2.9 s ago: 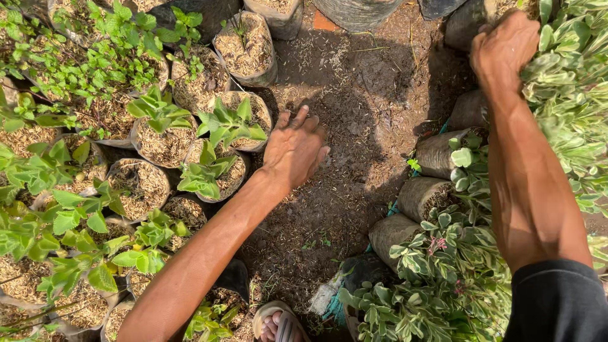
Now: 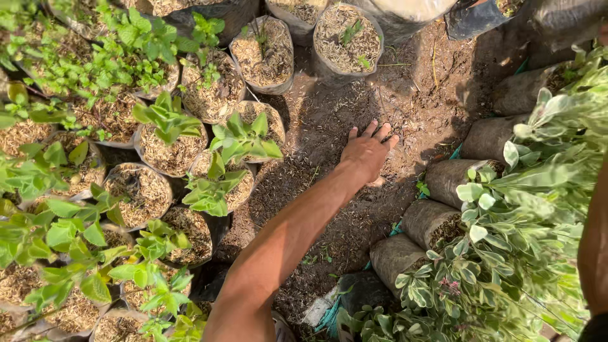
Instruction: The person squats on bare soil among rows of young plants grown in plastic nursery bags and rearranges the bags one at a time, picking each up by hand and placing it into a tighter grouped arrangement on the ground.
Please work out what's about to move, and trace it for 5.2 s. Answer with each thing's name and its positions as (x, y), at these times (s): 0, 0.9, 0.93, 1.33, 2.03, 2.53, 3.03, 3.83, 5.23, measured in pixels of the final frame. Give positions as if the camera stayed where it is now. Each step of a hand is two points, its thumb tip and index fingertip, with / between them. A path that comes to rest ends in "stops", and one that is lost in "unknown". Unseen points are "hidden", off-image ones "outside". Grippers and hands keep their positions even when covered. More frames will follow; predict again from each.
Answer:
nursery bag with tiny seedlings: (348, 43) (302, 129) (299, 131) (298, 139) (258, 249) (223, 328) (243, 286) outside outside
grey nursery bag with thin sprout: (263, 55) (263, 55) (263, 55) (263, 55) (294, 95) (316, 182) (295, 215) (303, 317) (302, 325)
nursery bag with feathery plant: (562, 24) (383, 56) (376, 53) (341, 49) (342, 65) (342, 75) stops
black nursery bag with broad-leaved plant: (190, 325) (190, 325) (190, 325) (190, 325) (190, 325) (190, 325) (190, 325) (190, 325) (295, 192)
left hand: (379, 173)/(400, 136) (310, 135)/(320, 150) (307, 140)/(317, 155) (301, 148)/(314, 160) (286, 247)/(294, 249) (274, 293)/(289, 292) (276, 265)/(291, 275) outside outside
right hand: outside/(566, 15) (399, 70)/(406, 81) (389, 65)/(395, 81) (332, 79)/(338, 76) (304, 85)/(292, 82) (346, 208)/(361, 203) (326, 224)/(320, 200) (302, 312)/(284, 296) (334, 182)/(327, 170)

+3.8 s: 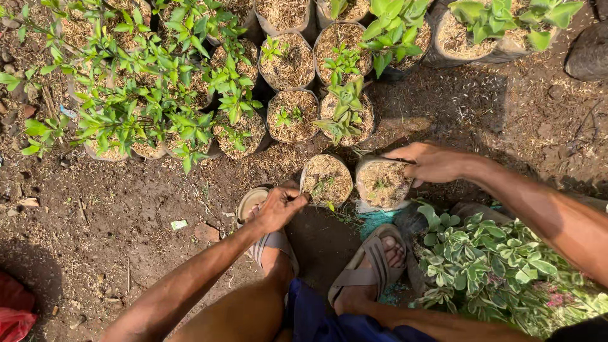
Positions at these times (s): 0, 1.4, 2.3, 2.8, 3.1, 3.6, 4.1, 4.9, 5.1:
nursery bag with tiny seedlings: (326, 181) (325, 173) (346, 134) (347, 114) (346, 113) (340, 105) stops
grey nursery bag with thin sprout: (383, 183) (378, 187) (401, 163) (401, 99) (398, 104) (396, 101) (401, 96) stops
nursery bag with feathery plant: (589, 53) (589, 53) (589, 53) (589, 53) (589, 53) (589, 53) (589, 53) (603, 26) outside
black nursery bag with broad-leaved plant: (347, 116) (499, 87) stops
left hand: (307, 200)/(297, 209) (298, 182)/(304, 154) (324, 153)/(334, 136) (337, 141)/(334, 133) (333, 138)/(331, 143) (329, 144)/(328, 150) (438, 166)/(446, 143) (586, 3)/outside outside
right hand: (402, 173)/(385, 157) (531, 110)/(520, 103) (434, 162)/(427, 146) (419, 119)/(423, 107) (413, 124)/(418, 93) (415, 118)/(416, 112) outside/(601, 129) outside (607, 16)/outside

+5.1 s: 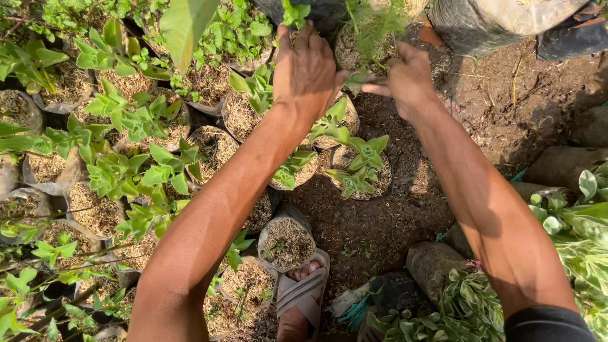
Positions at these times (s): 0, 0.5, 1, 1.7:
nursery bag with feathery plant: (369, 49) (356, 51) (364, 48) (403, 63)
left hand: (346, 71)/(318, 43) (306, 44)/(302, 37) (295, 46)/(301, 39) (432, 131)/(418, 124)
right hand: (392, 64)/(396, 42) (391, 74)/(389, 54) (376, 54)/(379, 53) (419, 72)/(406, 81)

